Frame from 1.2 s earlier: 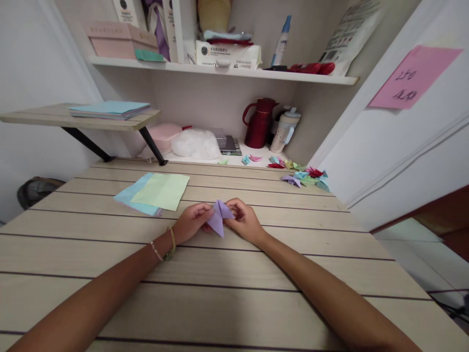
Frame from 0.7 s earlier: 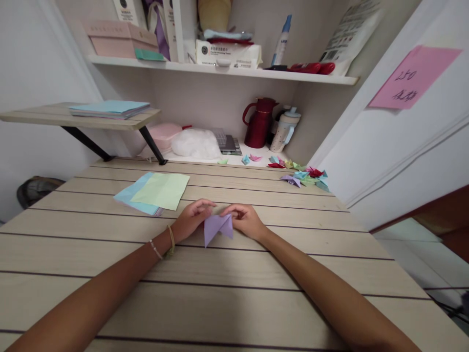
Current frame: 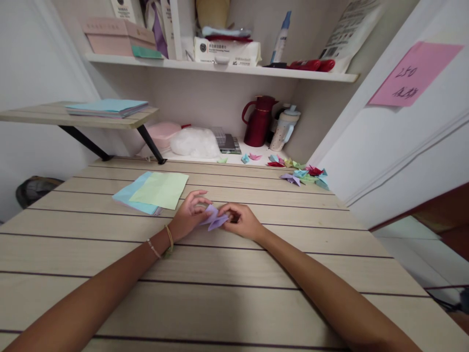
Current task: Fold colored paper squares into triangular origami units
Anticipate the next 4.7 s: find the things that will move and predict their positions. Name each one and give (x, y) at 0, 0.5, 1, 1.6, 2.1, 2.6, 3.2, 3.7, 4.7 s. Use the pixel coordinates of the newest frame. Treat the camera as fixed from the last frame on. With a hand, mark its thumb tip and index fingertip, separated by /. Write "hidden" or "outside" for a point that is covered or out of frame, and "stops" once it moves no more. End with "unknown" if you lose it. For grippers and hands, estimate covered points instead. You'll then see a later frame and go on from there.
left hand: (213, 214)/(207, 195) (215, 218)/(213, 213) (211, 210)/(213, 206) (212, 209)/(213, 204) (214, 211)/(215, 206) (216, 213)/(219, 208) (212, 212)/(217, 202) (214, 212)/(213, 202) (212, 211)/(212, 209)
right hand: (221, 227)/(219, 218) (223, 214)/(226, 210) (220, 224)/(218, 202) (221, 220)/(218, 210) (221, 219)/(218, 210) (225, 217)/(218, 210) (222, 224)/(210, 218) (223, 215)/(217, 209) (225, 209)/(223, 200)

